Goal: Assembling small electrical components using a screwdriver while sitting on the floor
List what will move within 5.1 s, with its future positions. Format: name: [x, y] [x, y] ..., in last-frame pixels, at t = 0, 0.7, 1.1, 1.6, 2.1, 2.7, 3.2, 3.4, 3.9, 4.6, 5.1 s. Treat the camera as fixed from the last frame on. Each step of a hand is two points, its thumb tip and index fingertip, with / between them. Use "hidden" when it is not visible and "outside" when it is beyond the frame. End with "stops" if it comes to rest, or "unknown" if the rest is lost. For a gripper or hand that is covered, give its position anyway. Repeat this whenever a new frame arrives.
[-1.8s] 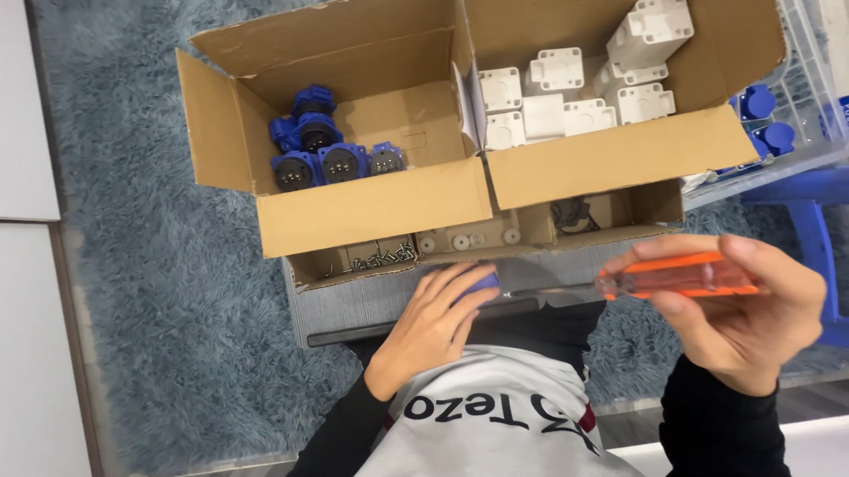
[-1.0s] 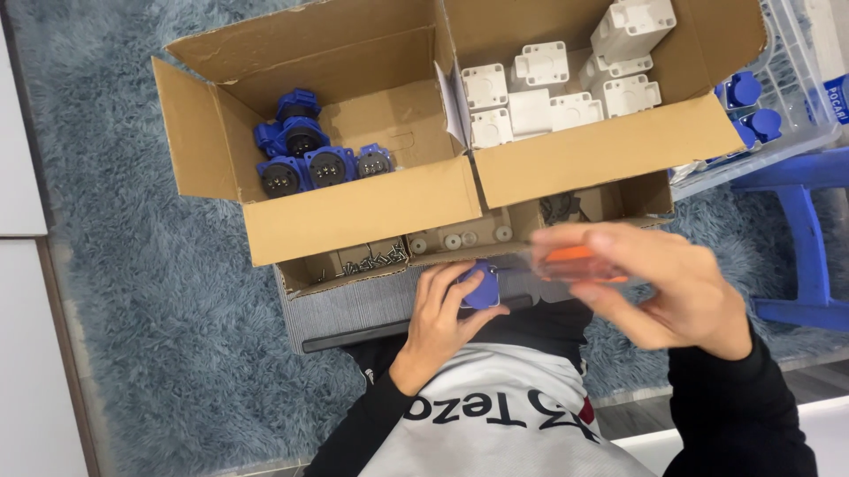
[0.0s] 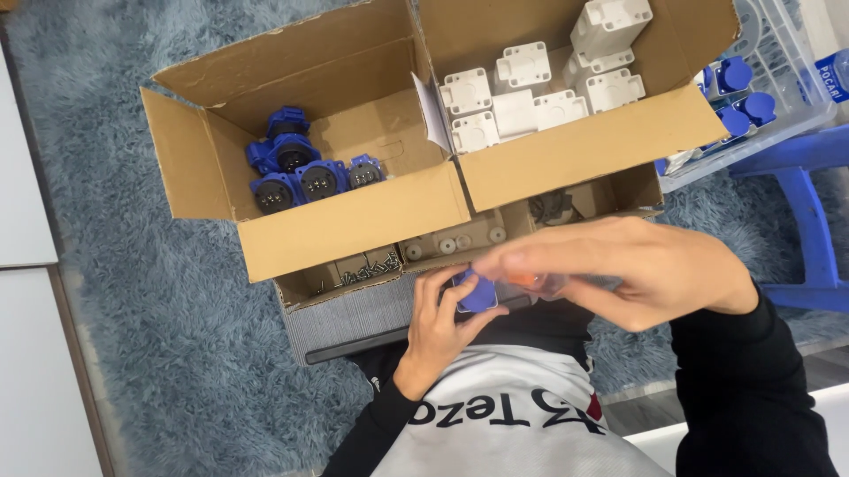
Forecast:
orange-handled screwdriver: [533, 281] [541, 276] [541, 275] [527, 265] [530, 283] [541, 286] [544, 271] [538, 265] [565, 324] [531, 303] [534, 323]
right hand: [555, 276]/[503, 261] [533, 305]/[513, 265] [549, 298]/[518, 283] [483, 305]/[520, 268] [537, 298]/[512, 256] [542, 306]/[512, 268] [515, 304]/[502, 280] [487, 306]/[511, 274] [572, 316]/[524, 302] [544, 324]/[515, 297] [526, 359]/[538, 321]

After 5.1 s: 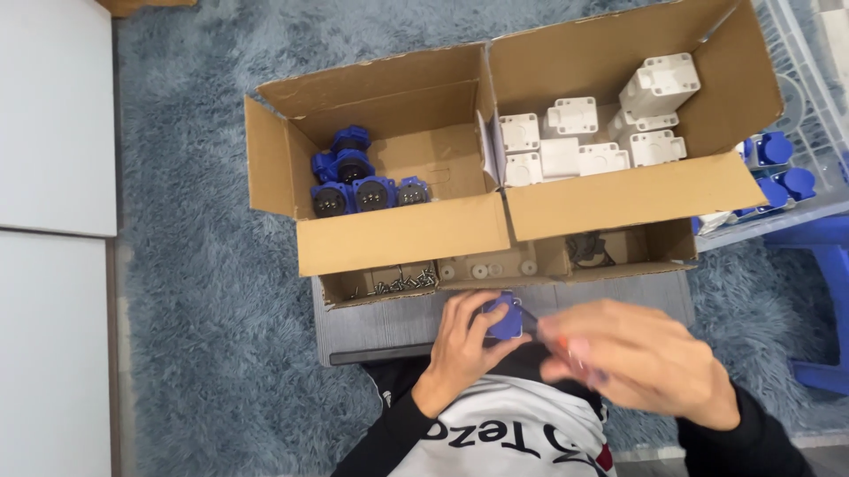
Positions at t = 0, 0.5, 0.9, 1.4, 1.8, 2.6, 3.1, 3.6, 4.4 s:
orange-handled screwdriver: [562, 344] [790, 360] [714, 283] [702, 262] [690, 211] [666, 145] [657, 131] [707, 199] [765, 248]
blue-capped socket with white housing: [503, 317] [470, 164] stops
gray lap table with cardboard boxes: [418, 322] [418, 322] [508, 307] [504, 289] [498, 241] [488, 181] [483, 172] stops
left hand: [528, 336]/[502, 307] [455, 356]/[426, 337] [324, 323]/[303, 306] [323, 302]/[314, 285] [317, 258]/[310, 242] [309, 200]/[301, 186] [307, 187]/[300, 174] [483, 255]/[475, 237] [491, 318]/[473, 300]
right hand: [551, 379]/[569, 341] [830, 314]/[822, 313] [702, 275]/[700, 281] [679, 242]/[693, 276] [668, 195]/[675, 220] [643, 134]/[654, 156] [634, 123]/[652, 134] [677, 198]/[719, 223] [753, 253]/[771, 247]

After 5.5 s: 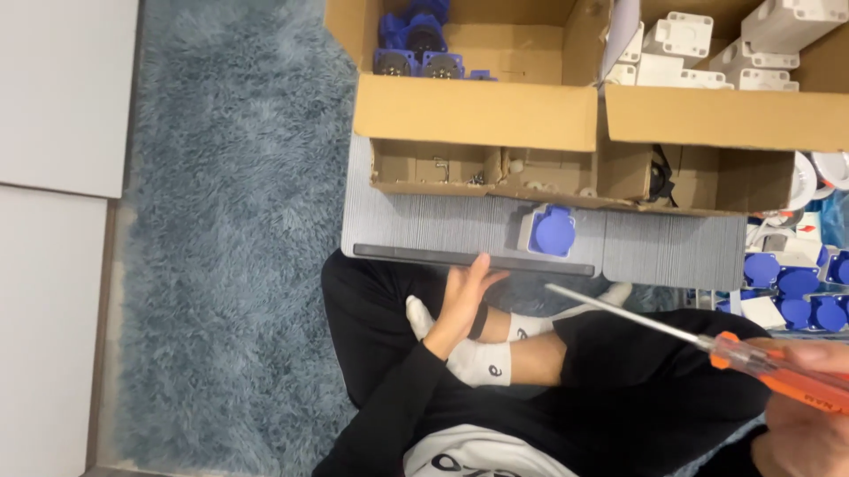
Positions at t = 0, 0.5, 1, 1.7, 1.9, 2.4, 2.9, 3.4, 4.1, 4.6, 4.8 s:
orange-handled screwdriver: [736, 355] [578, 177] [534, 168] [781, 316] [801, 333] [795, 347] [802, 342] outside outside [791, 229] [761, 222]
blue-capped socket with white housing: [548, 231] [548, 231] [548, 231] [548, 231] [548, 231] [548, 231] [548, 231] [548, 231] [566, 235] stops
gray lap table with cardboard boxes: [531, 236] [529, 240] [515, 234] [604, 250] stops
small metal screw: hidden hidden hidden [532, 250] [559, 272] [559, 289] [554, 279] [627, 309] [682, 273] hidden hidden
left hand: [485, 256]/[483, 280] [498, 269]/[500, 269] [497, 269]/[508, 282] [520, 292]/[519, 251] [561, 295]/[568, 258] [557, 294]/[569, 281] [544, 284]/[564, 269] [580, 298]/[601, 278] [582, 263]/[595, 233] [583, 268]/[586, 227] [582, 268]/[586, 226]
right hand: [806, 391]/[776, 351] [600, 205]/[656, 192] [542, 191]/[567, 177] outside outside outside outside outside [817, 252]/outside [772, 246]/outside [729, 236]/[797, 166]

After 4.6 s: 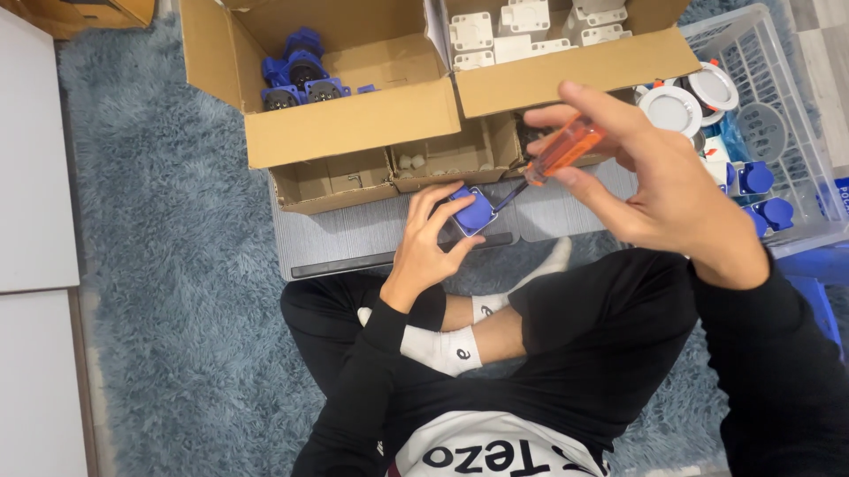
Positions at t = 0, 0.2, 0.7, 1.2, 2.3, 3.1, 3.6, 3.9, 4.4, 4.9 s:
orange-handled screwdriver: [554, 155] [545, 156] [538, 145] [539, 139] [544, 141] [532, 141] stops
right hand: [559, 173]/[564, 91] [535, 174]/[543, 104] [524, 165]/[531, 98] [509, 155]/[524, 92] [495, 154]/[535, 94] [501, 158]/[511, 99] [533, 164]/[514, 86] [495, 161]/[509, 104] [537, 162]/[514, 84] [488, 161]/[518, 103]

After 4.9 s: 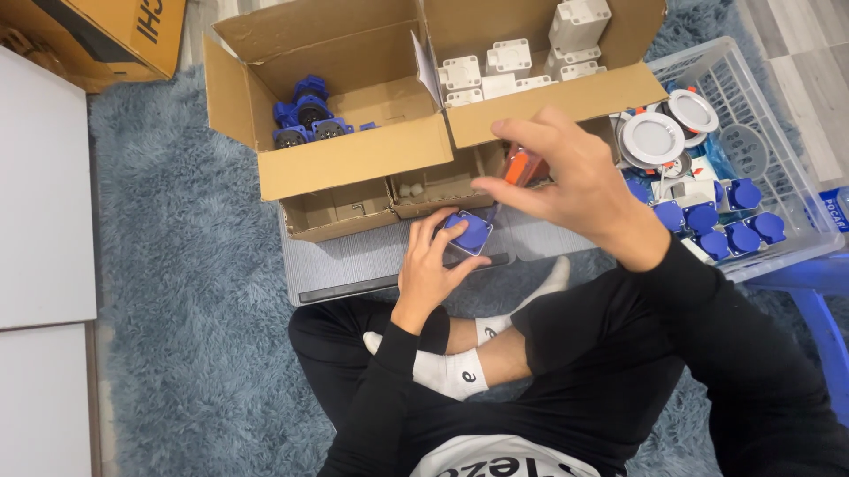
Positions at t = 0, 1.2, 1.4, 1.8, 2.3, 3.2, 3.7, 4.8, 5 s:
orange-handled screwdriver: [517, 168] [534, 180] [535, 185] [508, 175] [507, 197] [516, 203] [516, 242] [538, 273] [439, 265]
blue-capped socket with white housing: [468, 233] [531, 263] [514, 274] [437, 288] [415, 297] [450, 301] [450, 301] [456, 294] [456, 294]
gray lap table with cardboard boxes: [504, 237] [504, 237] [504, 237] [504, 237] [504, 237] [447, 248] [453, 273] [411, 280] [411, 280]
left hand: [488, 260]/[464, 224] [495, 256]/[473, 226] [492, 257]/[471, 227] [481, 258]/[462, 228] [481, 260]/[462, 231] [462, 280]/[447, 266] [465, 309]/[448, 296] [482, 288]/[467, 257] [482, 289]/[467, 259]
right hand: [479, 185]/[501, 133] [520, 205]/[495, 143] [526, 200]/[495, 143] [485, 192]/[487, 131] [505, 208]/[502, 142] [504, 216]/[509, 153] [521, 254]/[514, 195] [533, 275]/[594, 242] [451, 268]/[477, 246]

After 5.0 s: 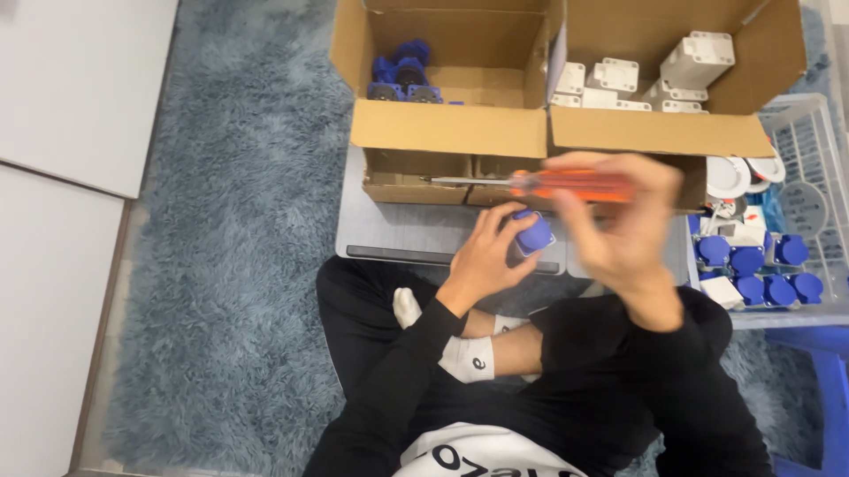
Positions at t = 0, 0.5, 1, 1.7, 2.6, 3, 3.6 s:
orange-handled screwdriver: [550, 184] [482, 170] [543, 183] [651, 245] [697, 260] [743, 254] [717, 216]
blue-capped socket with white housing: [532, 235] [518, 252] [534, 235] [538, 237] stops
small metal screw: hidden hidden [435, 161] [482, 214] [523, 243] [574, 249] [598, 241]
left hand: [537, 253]/[534, 218] [536, 257]/[525, 216] [538, 256]/[535, 218] [481, 226]/[478, 198] [508, 246]/[523, 235] [512, 253]/[549, 242] [553, 254]/[554, 225]
right hand: [557, 193]/[601, 169] [470, 178]/[492, 157] [542, 188]/[582, 173] [689, 257]/[735, 251] [730, 267]/[783, 246] [769, 257]/outside [727, 210]/[779, 175]

